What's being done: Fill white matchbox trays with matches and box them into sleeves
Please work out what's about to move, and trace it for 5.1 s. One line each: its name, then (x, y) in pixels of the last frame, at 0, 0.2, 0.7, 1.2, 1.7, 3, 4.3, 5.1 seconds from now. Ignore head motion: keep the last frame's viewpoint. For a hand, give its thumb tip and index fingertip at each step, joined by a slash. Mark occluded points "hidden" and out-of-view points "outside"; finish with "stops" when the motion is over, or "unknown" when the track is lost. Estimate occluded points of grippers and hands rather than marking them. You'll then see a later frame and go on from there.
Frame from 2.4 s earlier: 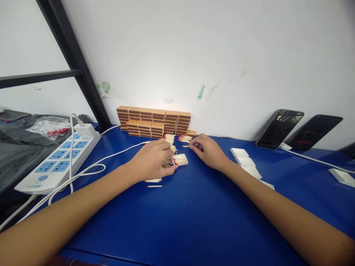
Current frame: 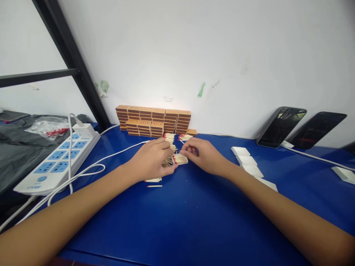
red-tipped match: hidden hidden (182, 142) (182, 143) (183, 144) (181, 151) hidden hidden
right hand: (182, 151)/(184, 155) (185, 144)/(189, 144) (189, 142)/(188, 141) (188, 143)/(187, 144) (190, 144)/(191, 146) (186, 149)/(189, 152) (189, 144)/(189, 145) (187, 145)/(188, 146)

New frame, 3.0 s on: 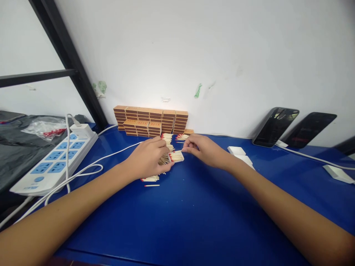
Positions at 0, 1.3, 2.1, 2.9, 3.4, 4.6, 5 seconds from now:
right hand: (183, 149)/(186, 152) (186, 144)/(186, 145) (185, 145)/(185, 145) (187, 147)/(188, 149) (182, 148)/(184, 151) (184, 143)/(183, 143) (184, 142)/(185, 144)

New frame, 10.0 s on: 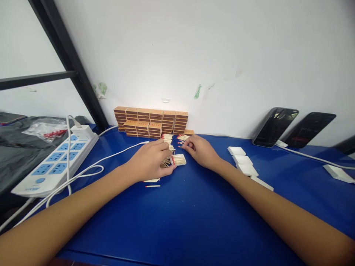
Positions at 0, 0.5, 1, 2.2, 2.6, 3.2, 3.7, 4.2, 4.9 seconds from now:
white matchbox tray with matches: (179, 160) (179, 159) (179, 159) (179, 160) (179, 160) (178, 160) (185, 171) (188, 175) (189, 176)
red-tipped match: hidden hidden (184, 144) (186, 145) (185, 145) (176, 155) hidden hidden hidden
left hand: (176, 166)/(171, 159) (175, 165)/(171, 158) (175, 165)/(170, 158) (176, 166)/(172, 159) (176, 166)/(170, 160) (175, 164)/(169, 159) (182, 178)/(178, 170) (183, 182)/(181, 173) (183, 182)/(183, 173)
right hand: (184, 146)/(186, 148) (188, 144)/(189, 147) (187, 148)/(191, 151) (190, 145)/(191, 147) (190, 144)/(189, 145) (182, 155)/(180, 158) (193, 161)/(194, 164) (195, 176)/(192, 177) (197, 172)/(195, 172)

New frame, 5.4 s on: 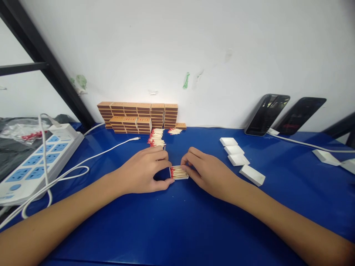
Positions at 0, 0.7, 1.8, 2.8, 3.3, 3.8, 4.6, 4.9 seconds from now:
white matchbox tray with matches: (179, 172) (179, 175) (179, 174) (178, 172) (178, 172) (176, 165) (172, 148) (174, 149)
orange matchbox sleeve: (181, 126) (181, 126) (181, 126) (181, 126) (181, 126) (179, 125) (191, 144) (189, 145)
left hand: (172, 180)/(172, 169) (174, 180)/(173, 173) (174, 179)/(172, 172) (174, 179)/(172, 170) (173, 180)/(172, 170) (170, 172)/(169, 164) (168, 156)/(165, 147) (170, 157)/(168, 147)
right hand: (185, 166)/(185, 168) (183, 170)/(181, 172) (184, 174)/(182, 176) (189, 174)/(185, 177) (194, 145)/(196, 150) (180, 126)/(186, 130) (194, 141)/(198, 150) (192, 144)/(197, 151)

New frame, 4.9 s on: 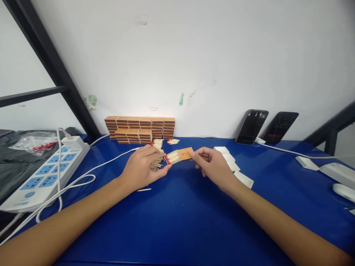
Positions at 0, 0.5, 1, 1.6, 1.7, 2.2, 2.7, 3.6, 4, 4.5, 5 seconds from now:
orange matchbox sleeve: (186, 154) (186, 155) (186, 154) (184, 156) (181, 158) (177, 166) (176, 164) (118, 130) stops
empty white matchbox tray: (221, 150) (221, 150) (221, 150) (221, 150) (221, 150) (221, 150) (221, 150) (221, 150) (221, 150) (214, 148) (178, 178)
left hand: (169, 165)/(168, 156) (170, 167)/(171, 157) (168, 164)/(169, 153) (172, 167)/(169, 156) (172, 168)/(171, 158) (174, 177)/(173, 158) (170, 171)/(170, 159) (120, 134)/(114, 129) (122, 132)/(115, 126) (145, 144)/(146, 141) (177, 192)/(177, 170)
right hand: (188, 153)/(193, 159) (192, 154)/(188, 147) (191, 155)/(187, 147) (190, 157)/(185, 149) (187, 159)/(182, 152) (184, 164)/(177, 157) (183, 166)/(178, 154) (217, 139)/(213, 139) (229, 135)/(227, 137) (211, 149)/(211, 151) (185, 168)/(177, 167)

